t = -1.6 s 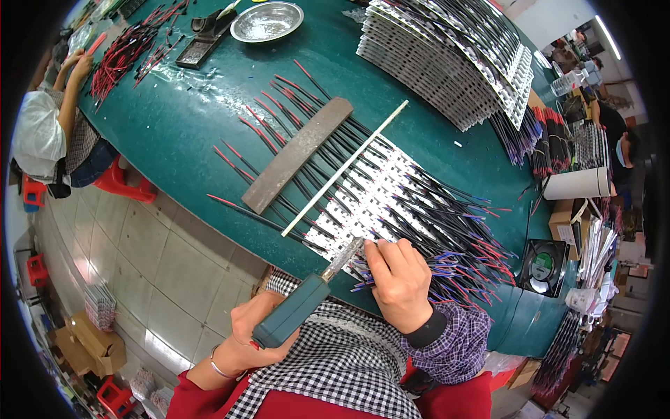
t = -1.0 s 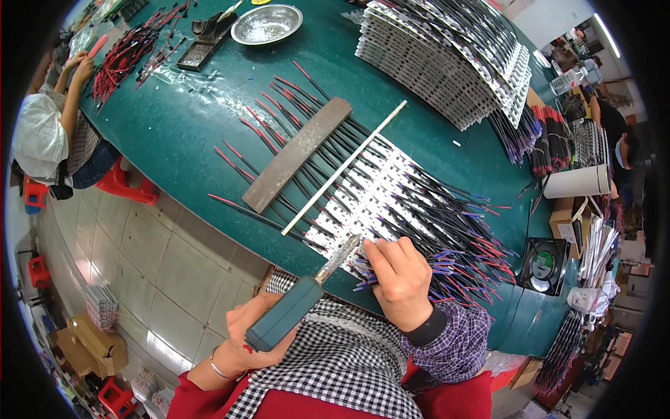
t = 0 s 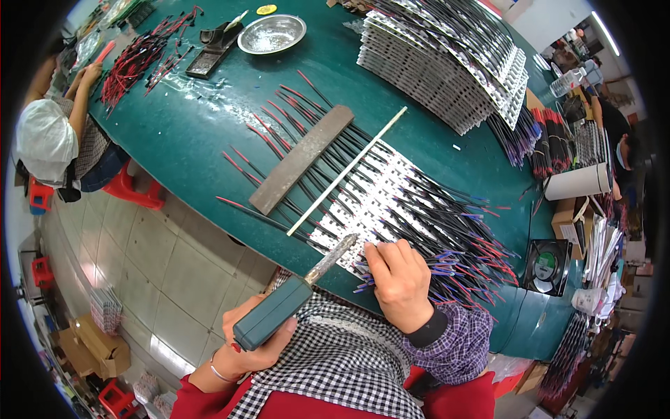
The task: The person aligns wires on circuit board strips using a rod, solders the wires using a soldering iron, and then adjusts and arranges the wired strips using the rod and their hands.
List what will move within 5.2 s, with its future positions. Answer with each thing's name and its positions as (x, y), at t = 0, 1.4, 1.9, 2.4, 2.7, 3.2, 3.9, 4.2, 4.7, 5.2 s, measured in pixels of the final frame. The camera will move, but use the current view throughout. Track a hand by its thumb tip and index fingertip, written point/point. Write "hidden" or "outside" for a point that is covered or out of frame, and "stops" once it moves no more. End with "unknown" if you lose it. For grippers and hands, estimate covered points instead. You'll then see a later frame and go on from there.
teal soldering iron: (285, 304) (287, 309) (295, 314) (287, 319) (291, 317) (300, 321) (275, 317) (281, 317) (289, 320) (290, 321)
small bunch of blue-tipped black wires: (382, 277) (379, 285) (377, 285) (376, 285) (375, 285) (374, 287) (384, 291) (379, 295) stops
left hand: (292, 322)/(287, 307) (294, 327)/(284, 307) (296, 329)/(288, 312) (290, 331)/(284, 316) (289, 331)/(284, 314) (293, 334)/(287, 321) (283, 334)/(276, 316) (287, 335)/(279, 318) (290, 335)/(284, 318) (291, 337)/(284, 321)
right hand: (374, 268)/(371, 247) (372, 275)/(366, 255) (379, 278)/(366, 253) (373, 275)/(367, 254) (368, 275)/(366, 255) (366, 275)/(364, 256) (375, 277)/(367, 247) (369, 284)/(360, 260) (367, 282)/(361, 263) (365, 279)/(360, 264)

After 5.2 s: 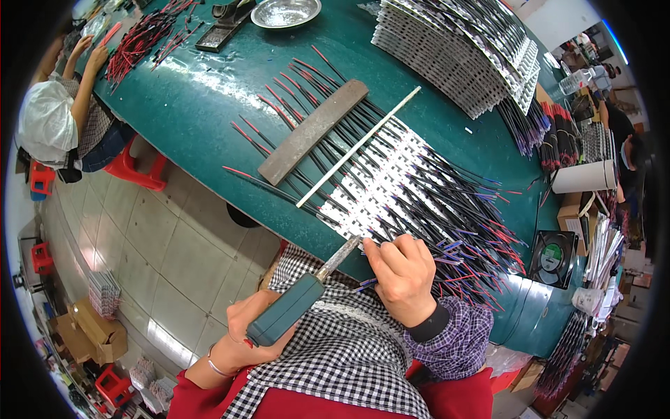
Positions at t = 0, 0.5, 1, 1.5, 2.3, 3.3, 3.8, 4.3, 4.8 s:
teal soldering iron: (295, 301) (288, 304) (293, 305) (242, 273) (163, 82) (173, 92) stops
thin white rod: (358, 147) (358, 147) (358, 147) (358, 147) (358, 147) (358, 147) (349, 117) (289, 203) (303, 242)
flat brown metal bar: (313, 130) (313, 130) (313, 130) (313, 130) (313, 130) (315, 125) (275, 102) stops
small bunch of blue-tipped black wires: (383, 277) (383, 277) (380, 281) (382, 279) (524, 224) (462, 161) stops
left hand: (294, 318)/(288, 301) (289, 319)/(284, 301) (291, 321)/(284, 306) (255, 305)/(244, 280) (174, 74)/(183, 76) (328, 144)/(330, 109) (324, 145)/(321, 118) (246, 263)/(251, 249) (257, 302)/(265, 288)
right hand: (375, 259)/(370, 242) (381, 269)/(367, 241) (373, 267)/(367, 245) (370, 263)/(366, 244) (517, 209)/(524, 170) (447, 149)/(443, 123) (448, 147)/(445, 122) (449, 142)/(447, 119) (449, 140)/(447, 120)

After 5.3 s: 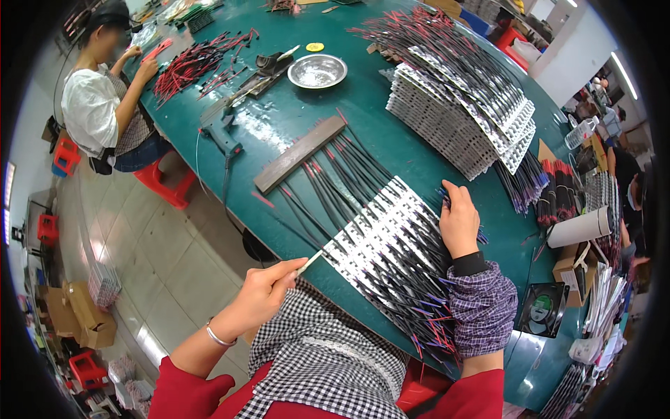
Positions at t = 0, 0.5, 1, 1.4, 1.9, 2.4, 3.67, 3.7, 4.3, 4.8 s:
thin white rod: (340, 236) (360, 210) (368, 203) (369, 191) (431, 254) (435, 271) (317, 186) (328, 174) (365, 180) (352, 189)
small bunch of blue-tipped black wires: (460, 217) (454, 218) (451, 220) (449, 219) (452, 229) hidden hidden hidden hidden hidden
left hand: (291, 275)/(306, 259) (320, 245)/(329, 232) (332, 238)/(343, 225) (339, 218)/(350, 212) (371, 276)/(389, 265) (378, 283)/(397, 274) (251, 239)/(269, 222) (264, 226)/(279, 206) (317, 223)/(334, 204) (320, 234)/(328, 221)
right hand: (447, 203)/(446, 182) (435, 210)/(435, 184) (431, 214)/(429, 187) (429, 214)/(421, 190) (421, 207)/(420, 195) (493, 259)/(496, 250) (404, 205)/(407, 199) (402, 204)/(405, 199) (402, 221)/(404, 204) (406, 238)/(407, 218)

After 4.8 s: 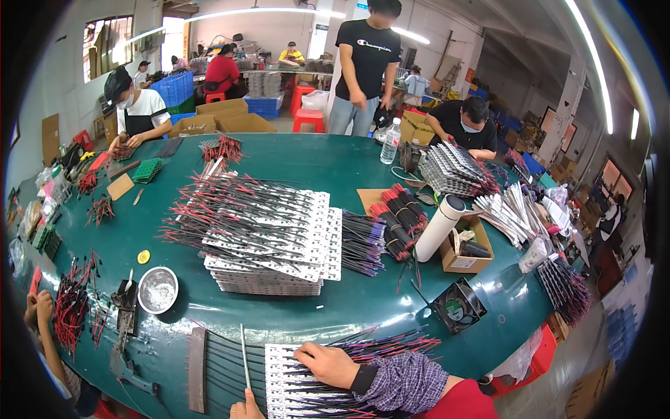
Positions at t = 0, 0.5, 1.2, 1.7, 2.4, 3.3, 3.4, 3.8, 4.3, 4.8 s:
left hand: (255, 406)/(251, 394) (248, 404)/(245, 396) (246, 396)/(241, 385) (320, 399)/(316, 378) (323, 399)/(324, 382) stops
right hand: (310, 364)/(298, 354) (317, 362)/(306, 353) (372, 251)/(371, 245) (339, 236)/(345, 224) (343, 227)/(344, 225) (350, 236)/(350, 234) (342, 245)/(342, 242) (343, 252)/(343, 250) (366, 254)/(377, 244) (384, 243)/(391, 239)

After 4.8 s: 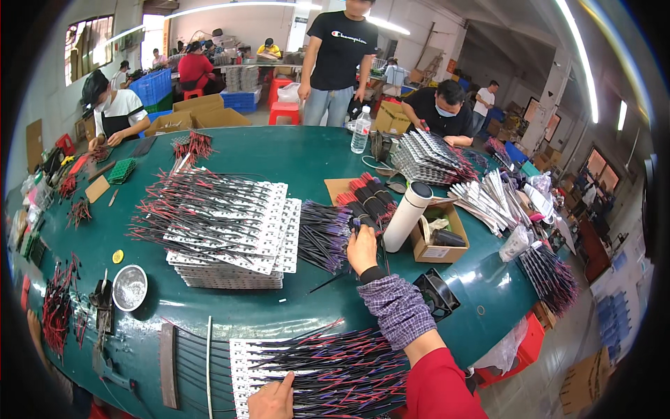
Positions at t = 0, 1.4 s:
right hand: (350, 233)/(358, 229) (342, 313)/(333, 308)

